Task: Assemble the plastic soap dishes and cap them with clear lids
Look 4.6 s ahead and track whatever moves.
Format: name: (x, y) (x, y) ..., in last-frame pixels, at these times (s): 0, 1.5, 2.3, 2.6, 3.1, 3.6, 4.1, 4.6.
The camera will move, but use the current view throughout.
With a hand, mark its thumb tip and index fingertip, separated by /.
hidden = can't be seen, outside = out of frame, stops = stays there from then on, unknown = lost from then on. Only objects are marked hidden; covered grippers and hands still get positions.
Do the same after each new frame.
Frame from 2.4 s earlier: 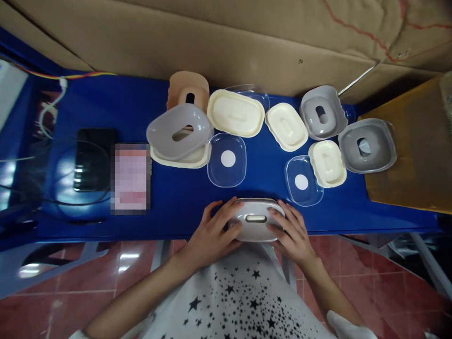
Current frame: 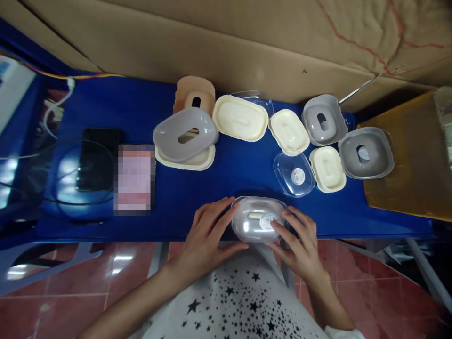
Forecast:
gray soap dish with cream base: (258, 220) (239, 165) stops
clear lid with sticker: (260, 218) (239, 163) stops
clear lid with sticker: (294, 174) (294, 174) (255, 222) (235, 215) (222, 205) (222, 205) (222, 205) (230, 206)
cream soap dish base: (328, 169) (330, 169) (283, 194) (283, 194) (282, 195) (289, 207) (295, 224) hidden
gray slotted soap dish shell: (366, 153) (366, 153) (319, 166) (320, 171) (324, 184) (314, 176) (297, 204) (290, 207)
left hand: (246, 243)/(239, 205) (249, 204)/(262, 188) (243, 234)/(244, 225) (227, 227)/(228, 213) (262, 220)/(273, 210) (269, 228)/(282, 221) (276, 223)/(288, 210) (254, 225)/(263, 215)
right hand: (270, 237)/(271, 223) (310, 201)/(313, 185) (319, 199)/(312, 184) (316, 197)/(316, 192) (350, 204)/(339, 205) (313, 205)/(320, 189) (311, 228)/(309, 217) (298, 226)/(298, 217)

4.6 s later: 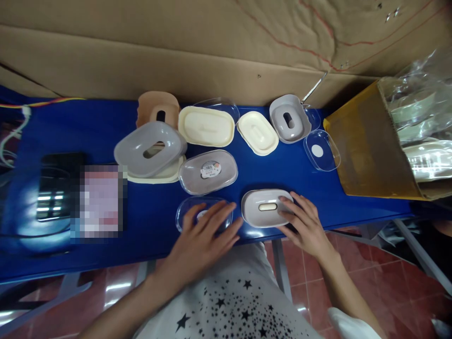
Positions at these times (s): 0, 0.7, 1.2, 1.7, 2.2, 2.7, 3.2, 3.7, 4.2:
gray soap dish with cream base: (208, 172) (208, 172) (208, 172) (208, 172) (208, 172) (208, 172) (208, 172) (208, 172) (231, 165)
clear lid with sticker: (209, 170) (209, 170) (209, 170) (209, 170) (209, 170) (209, 170) (209, 170) (209, 170) (232, 163)
clear lid with sticker: (203, 215) (252, 215) (257, 205) (263, 206) (262, 206) (262, 205) (253, 217) (293, 175) (293, 175)
gray slotted soap dish shell: (268, 207) (254, 211) (257, 207) (263, 207) (262, 208) (262, 207) (253, 219) (291, 176) (291, 176)
gray slotted soap dish shell: (150, 149) (150, 149) (150, 149) (150, 149) (150, 149) (150, 149) (150, 149) (151, 151) (143, 169)
left hand: (231, 230)/(239, 219) (247, 238)/(248, 212) (247, 224)/(256, 202) (251, 224)/(260, 204) (252, 224)/(259, 201) (248, 221)/(257, 202) (234, 237)/(237, 214) (161, 184)/(164, 166) (139, 197)/(140, 187)
right hand: (279, 225)/(277, 216) (271, 240)/(279, 216) (272, 225)/(276, 211) (276, 226)/(284, 212) (273, 225)/(284, 209) (272, 224)/(270, 210) (264, 231)/(259, 220) (252, 218)/(245, 206) (211, 209)/(199, 186)

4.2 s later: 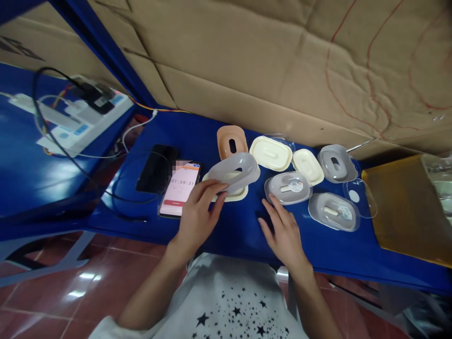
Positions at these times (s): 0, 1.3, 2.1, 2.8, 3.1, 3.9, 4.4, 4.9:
gray slotted soap dish shell: (233, 174) (244, 207) (254, 211) (250, 211) (250, 211) (239, 205) (238, 198) (238, 201)
clear lid with sticker: (359, 198) (359, 198) (359, 198) (359, 198) (359, 198) (359, 198) (359, 198) (373, 200)
peach slotted soap dish shell: (232, 142) (232, 142) (232, 142) (233, 145) (246, 180) (269, 222) (292, 222) (292, 222)
left hand: (224, 193)/(228, 186) (234, 226)/(238, 223) (243, 224)/(247, 224) (235, 167)/(241, 161) (227, 190)/(227, 188) (240, 227)/(245, 202) (230, 213)/(231, 203) (231, 217)/(235, 204)
right hand: (262, 220)/(263, 198) (258, 228)/(253, 221) (262, 230)/(258, 226) (259, 233)/(255, 222) (267, 232)/(282, 218) (282, 243)/(286, 229) (333, 237)/(337, 224) (375, 220)/(376, 216)

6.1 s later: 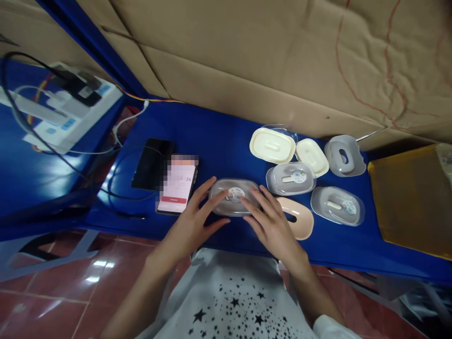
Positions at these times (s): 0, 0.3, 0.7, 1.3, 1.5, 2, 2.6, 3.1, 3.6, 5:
gray slotted soap dish shell: (234, 198) (236, 197) (236, 195) (227, 156) stops
clear lid with sticker: (234, 196) (235, 195) (236, 193) (227, 153) stops
peach slotted soap dish shell: (294, 218) (294, 218) (294, 218) (294, 218) (294, 218) (294, 218) (294, 218) (294, 218) (293, 217) (237, 212)
cream soap dish base: (273, 146) (273, 146) (273, 146) (278, 147) (278, 142) (251, 200) (238, 211) (238, 211) (236, 210) hidden
left hand: (226, 216)/(230, 192) (225, 212)/(231, 193) (224, 211)/(236, 194) (262, 159)/(281, 135) (268, 155)/(283, 133) (253, 197)/(251, 185) (235, 222)/(238, 199) (236, 214)/(240, 191) (272, 235)/(284, 218) (224, 228)/(227, 225)
right hand: (248, 218)/(240, 198) (253, 216)/(237, 202) (254, 216)/(237, 199) (287, 234)/(281, 221) (288, 238)/(281, 224) (288, 234)/(288, 219) (294, 151)/(282, 145) (292, 153)/(288, 154) (288, 155)/(284, 158) (264, 227)/(250, 218)

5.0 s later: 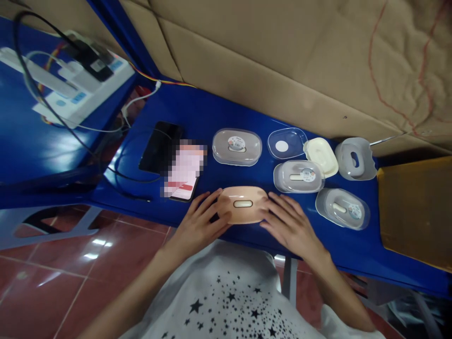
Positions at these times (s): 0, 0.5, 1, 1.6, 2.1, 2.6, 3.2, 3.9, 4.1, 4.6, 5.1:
peach slotted soap dish shell: (243, 204) (252, 201) (252, 201) (250, 201) (251, 199) (248, 193) (245, 182) stops
clear lid with sticker: (287, 143) (287, 138) (262, 201) (250, 199) (251, 197) (249, 191) (245, 180) stops
cream soap dish base: (321, 156) (321, 156) (321, 156) (321, 156) (321, 156) (321, 156) (323, 154) (300, 217) (286, 221) stops
gray slotted soap dish shell: (355, 158) (355, 158) (355, 158) (355, 158) (355, 158) (355, 158) (355, 158) (355, 158) (355, 158) (350, 157) (331, 177)
left hand: (228, 219)/(230, 216) (244, 213)/(252, 203) (246, 220)/(260, 207) (241, 218)/(244, 200) (241, 214)/(247, 197) (239, 205)/(244, 190) (248, 207)/(254, 203) (269, 237)/(277, 227) (259, 232)/(270, 229) (262, 228)/(264, 226) (263, 236)/(268, 231)
right hand: (268, 221)/(256, 211) (302, 148)/(301, 151) (292, 192)/(280, 180) (265, 219)/(259, 198) (265, 215)/(263, 195) (274, 217)/(272, 195) (325, 178)/(320, 173) (321, 242)/(308, 235) (293, 247)/(283, 244) (341, 176)/(345, 173) unknown

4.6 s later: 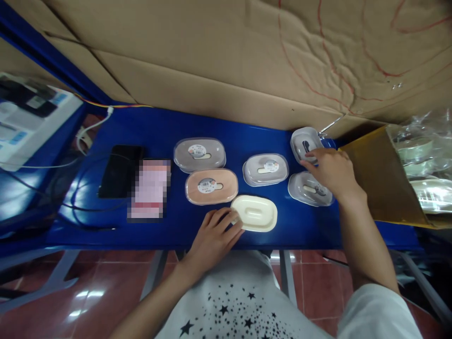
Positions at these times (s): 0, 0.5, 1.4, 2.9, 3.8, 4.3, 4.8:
gray slotted soap dish shell: (307, 145) (292, 166) (257, 219) (255, 217) (255, 217) (257, 214) (255, 218)
clear lid with sticker: (328, 144) (328, 144) (328, 144) (319, 147) (254, 212) (259, 210) (256, 218)
left hand: (240, 229)/(242, 226) (241, 237)/(245, 231) (241, 234)/(240, 225) (240, 233)/(245, 224) (245, 241)/(258, 225) (246, 235)/(253, 217) (245, 236)/(246, 223)

